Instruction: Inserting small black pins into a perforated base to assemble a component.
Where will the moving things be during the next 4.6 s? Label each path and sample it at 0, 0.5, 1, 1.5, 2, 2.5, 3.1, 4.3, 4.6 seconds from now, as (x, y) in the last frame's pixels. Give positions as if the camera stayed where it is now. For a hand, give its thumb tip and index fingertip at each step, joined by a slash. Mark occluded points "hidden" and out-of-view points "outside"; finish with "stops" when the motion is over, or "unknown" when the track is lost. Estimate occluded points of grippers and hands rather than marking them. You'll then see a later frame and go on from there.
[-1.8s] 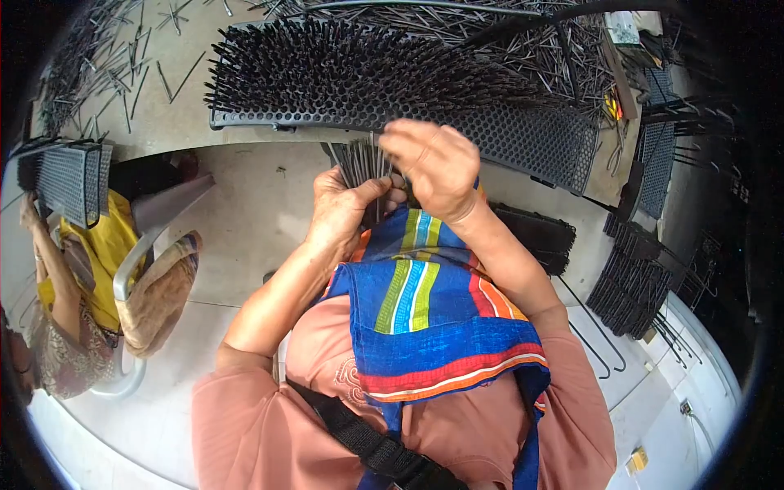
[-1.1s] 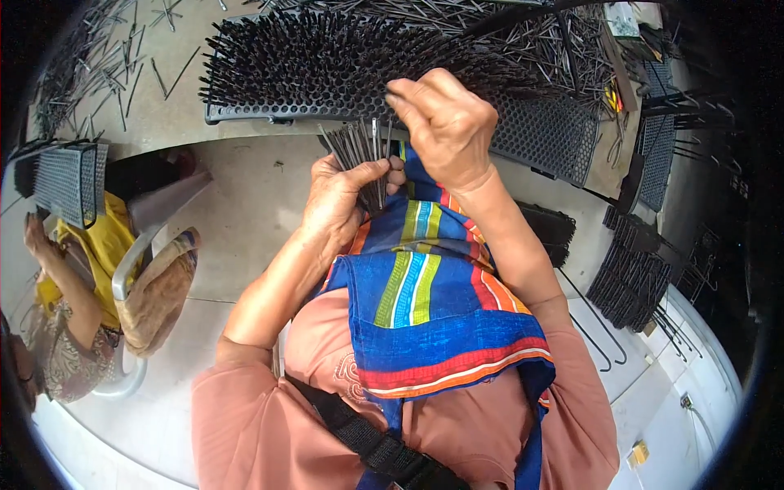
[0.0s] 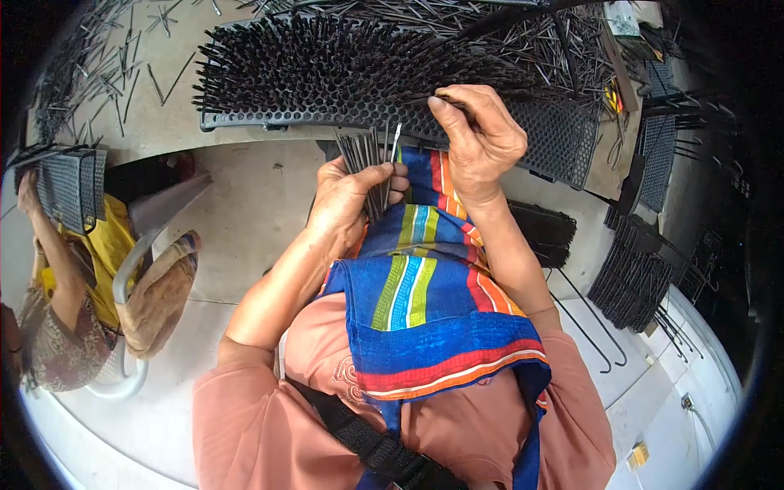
bundle of black pins: (370, 164) (376, 165) (377, 167) (384, 165) (393, 166) (385, 170) (393, 170) (352, 171) (355, 167)
single black pin: hidden hidden (434, 142) (447, 106) (434, 106) hidden hidden hidden hidden
single black pin: hidden hidden hidden hidden hidden (443, 152) (452, 111) hidden hidden
left hand: (389, 169)/(391, 158) (394, 172)/(397, 160) (398, 173)/(404, 160) (401, 172)/(404, 161) (412, 173)/(414, 162) (409, 170)/(414, 163) (408, 175)/(411, 166) (368, 172)/(375, 163) (369, 170)/(373, 161)
right hand: (435, 100)/(442, 93) (423, 106)/(423, 95) (435, 127)/(438, 120) (452, 106)/(459, 99) (440, 113)/(446, 100) (454, 131)/(457, 127) (458, 116)/(466, 103) (403, 103)/(407, 93) (389, 104)/(391, 94)

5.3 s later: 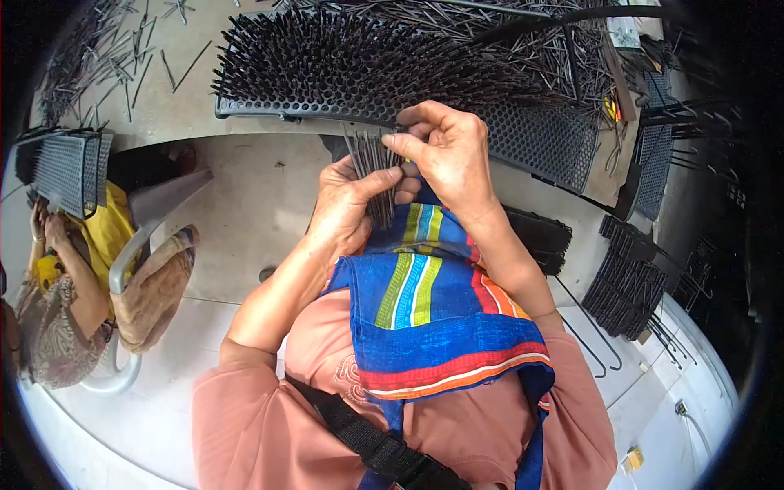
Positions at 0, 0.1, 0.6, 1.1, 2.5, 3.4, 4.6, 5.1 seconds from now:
single black pin: hidden (395, 142) (438, 101) hidden hidden hidden hidden hidden
left hand: (395, 171)/(397, 153) (397, 171)/(398, 154) (384, 184)/(391, 177) (390, 175)/(397, 165) (398, 174)/(401, 164) (400, 175)/(407, 164) (375, 169)/(382, 161) (376, 166)/(385, 160)
right hand: (393, 140)/(401, 132) (394, 142)/(400, 140) (439, 104)/(445, 96) (421, 142)/(429, 131) (425, 105)/(424, 95) (447, 115)/(454, 108) (409, 103)/(416, 99) (386, 104)/(385, 94)

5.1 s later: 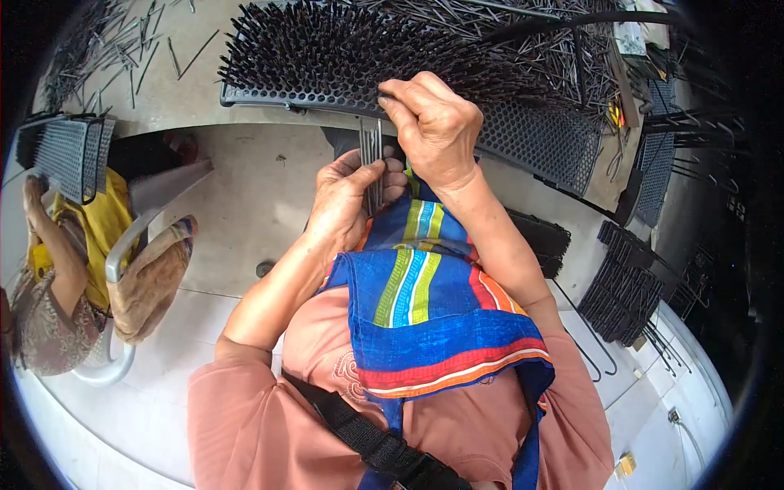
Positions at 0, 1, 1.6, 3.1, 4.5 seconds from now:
bundle of black pins: (372, 159) (371, 161) (384, 167) (392, 163) hidden
left hand: (380, 161)/(388, 155) (377, 162)/(388, 153) (391, 171)/(396, 163) (394, 166)/(407, 160) (428, 183)/(430, 178)
right hand: (392, 98)/(393, 88) (427, 108)/(436, 100) (417, 129)/(423, 118) (449, 111)/(456, 107) (476, 128)/(479, 123)

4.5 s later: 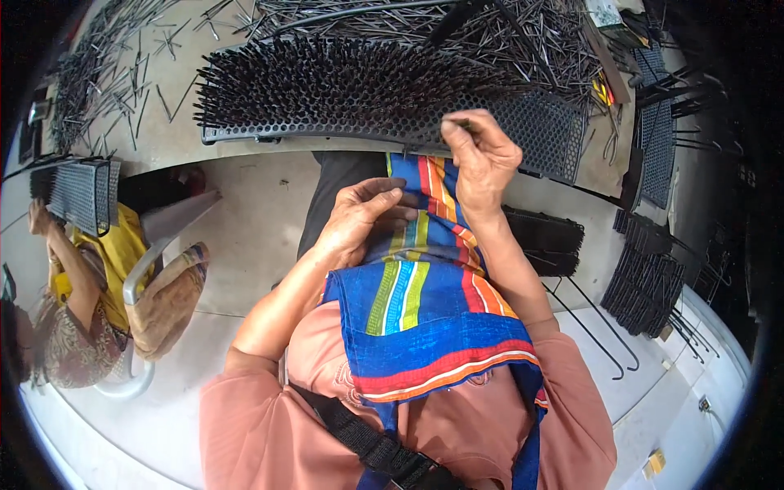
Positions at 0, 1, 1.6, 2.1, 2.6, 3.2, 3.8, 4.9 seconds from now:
left hand: (399, 191)/(406, 185) (317, 37)/outside (374, 56)/(417, 8) (370, 27)/outside (361, 16)/outside outside outside outside
right hand: (434, 129)/(436, 124) (416, 131)/(410, 112) (425, 163)/(429, 148) (421, 157)/(423, 147) (421, 171)/(415, 160) (423, 178)/(417, 163) outside outside

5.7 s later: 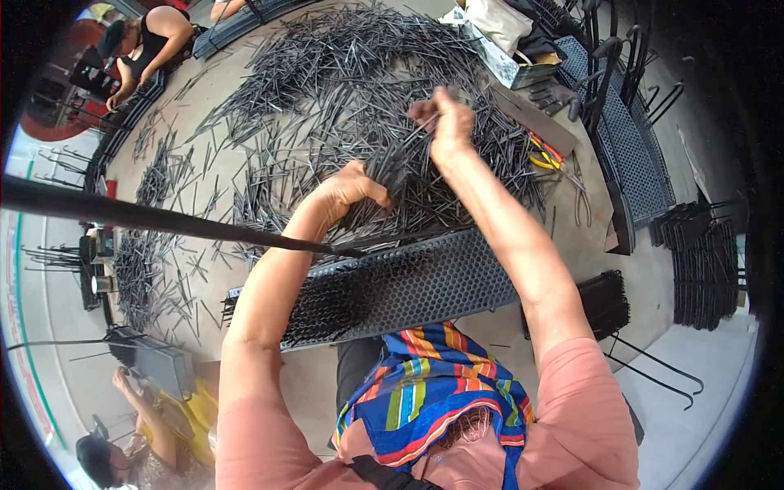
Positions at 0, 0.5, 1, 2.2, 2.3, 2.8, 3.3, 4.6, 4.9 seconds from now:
perforated black base panel: (385, 289) (385, 289) (385, 289) (359, 282) (357, 283) (354, 305) stops
thick bundle of black pins: (377, 174) (345, 120) (317, 156) (396, 354) (404, 354) (421, 392) (427, 366) (404, 323) (405, 322)
left hand: (386, 198)/(387, 173) (367, 120)/(356, 100) (327, 145)/(331, 140) (414, 364)/(415, 340) (421, 366)/(424, 343) (433, 417)/(447, 391) (441, 386)/(445, 370) (424, 333)/(419, 327) (424, 333)/(415, 327)
right hand: (433, 91)/(424, 107) (390, 105)/(353, 117) (378, 118)/(362, 137) (478, 258)/(480, 252) (475, 259)/(484, 247) (416, 352)/(389, 340) (431, 343)/(429, 337) (406, 257)/(406, 251) (408, 255)/(406, 248)

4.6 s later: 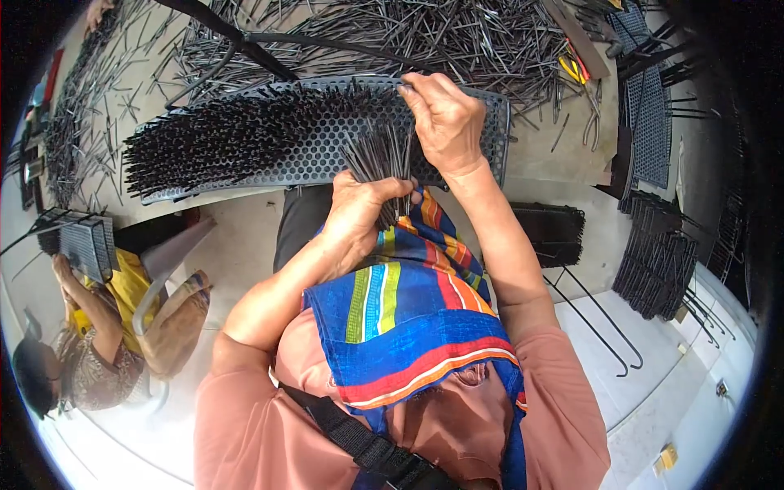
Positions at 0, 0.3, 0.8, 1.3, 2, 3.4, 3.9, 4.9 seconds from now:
thick bundle of black pins: (383, 169) (384, 169) (382, 168) (392, 168) (392, 163) (396, 161) (399, 161) (402, 157)
single black pin: hidden hidden hidden (424, 151) (446, 85) hidden hidden hidden
left hand: (410, 187)/(401, 179) (409, 186)/(394, 178) (410, 184)/(408, 172) (413, 185)/(415, 171) (413, 177)/(413, 179) (420, 178)/(421, 170) (420, 178)/(419, 173) (425, 175)/(425, 165)
right hand: (409, 86)/(411, 78) (415, 82)/(415, 73) (419, 119)/(426, 111) (415, 150)/(423, 154) (444, 87)/(444, 82) (462, 85)/(468, 82) (460, 87)/(464, 82) (477, 91)/(484, 87)

